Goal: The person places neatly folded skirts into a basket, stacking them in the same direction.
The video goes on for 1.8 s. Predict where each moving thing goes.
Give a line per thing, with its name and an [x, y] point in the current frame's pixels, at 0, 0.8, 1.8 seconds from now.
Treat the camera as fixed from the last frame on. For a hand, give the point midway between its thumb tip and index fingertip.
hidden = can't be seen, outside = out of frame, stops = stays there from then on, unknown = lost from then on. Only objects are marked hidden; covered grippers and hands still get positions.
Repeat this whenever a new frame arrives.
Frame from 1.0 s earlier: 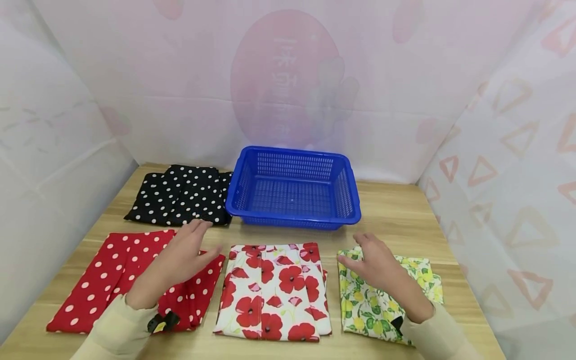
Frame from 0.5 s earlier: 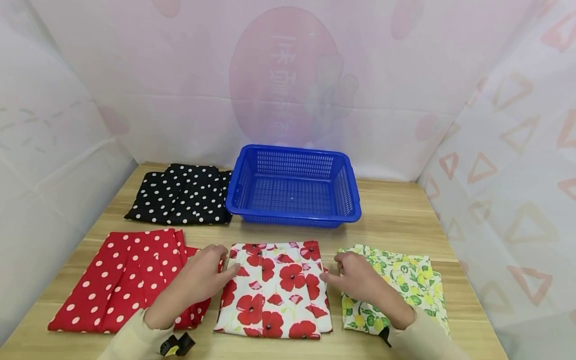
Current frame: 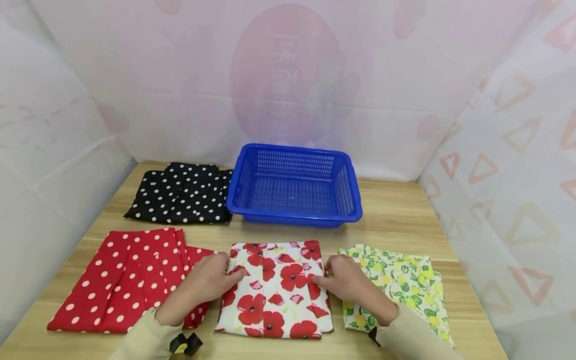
left hand: [231, 271] [238, 264] [242, 263]

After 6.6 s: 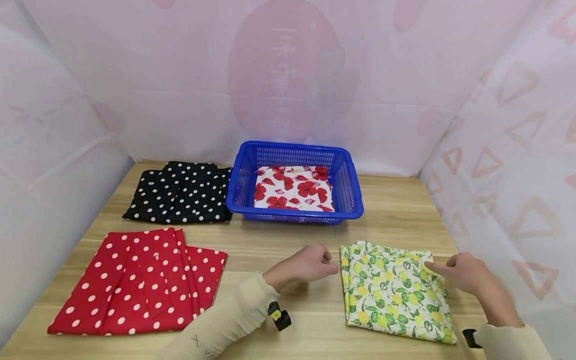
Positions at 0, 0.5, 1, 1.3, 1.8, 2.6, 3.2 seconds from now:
yellow and green lemon print skirt: [395, 291] [395, 291] [397, 291] [397, 291] [397, 289] [406, 252] [358, 193]
left hand: [327, 268] [338, 273] [347, 277] [352, 276] [352, 271] [356, 231] [310, 174]
right hand: [431, 269] [432, 277] [432, 274] [428, 277] [430, 274] [437, 242] [394, 182]

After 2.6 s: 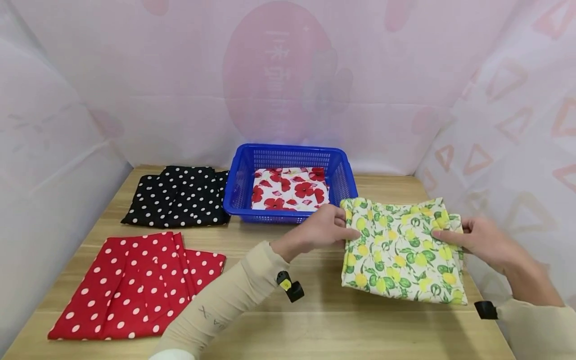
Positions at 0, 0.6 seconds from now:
yellow and green lemon print skirt: [402, 250] [353, 193]
left hand: [352, 230] [306, 175]
right hand: [433, 239] [388, 181]

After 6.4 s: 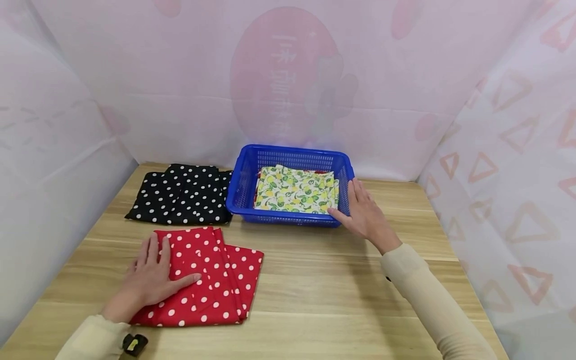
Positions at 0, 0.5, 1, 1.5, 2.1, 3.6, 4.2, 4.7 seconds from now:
red polka dot skirt: [185, 277] [221, 274] [244, 273] [264, 272] [276, 273] [279, 280] [277, 281] [274, 283]
left hand: [175, 256] [207, 251] [229, 250] [248, 250] [259, 250] [233, 254] [231, 257] [228, 261]

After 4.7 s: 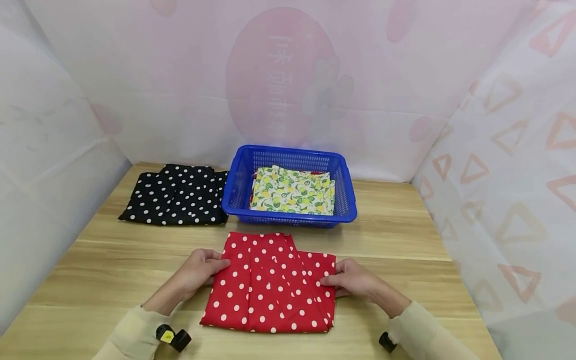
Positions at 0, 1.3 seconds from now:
red polka dot skirt: [270, 284] [273, 243]
left hand: [223, 262] [213, 220]
right hand: [312, 281] [320, 227]

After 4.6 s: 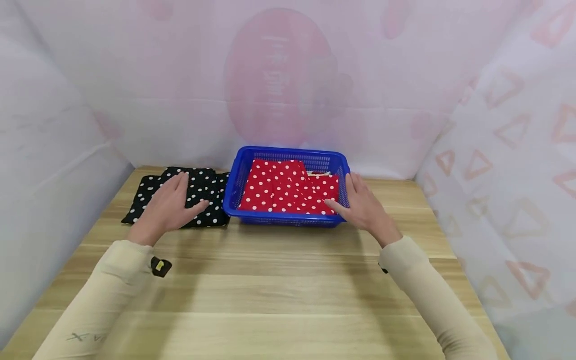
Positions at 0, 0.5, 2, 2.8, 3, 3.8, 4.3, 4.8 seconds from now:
black polka dot skirt: [179, 199] [179, 199] [179, 199] [176, 209] [175, 213] [172, 235] [170, 250] [174, 263]
left hand: [191, 187] [164, 203] [166, 206] [160, 218] [158, 223] unknown

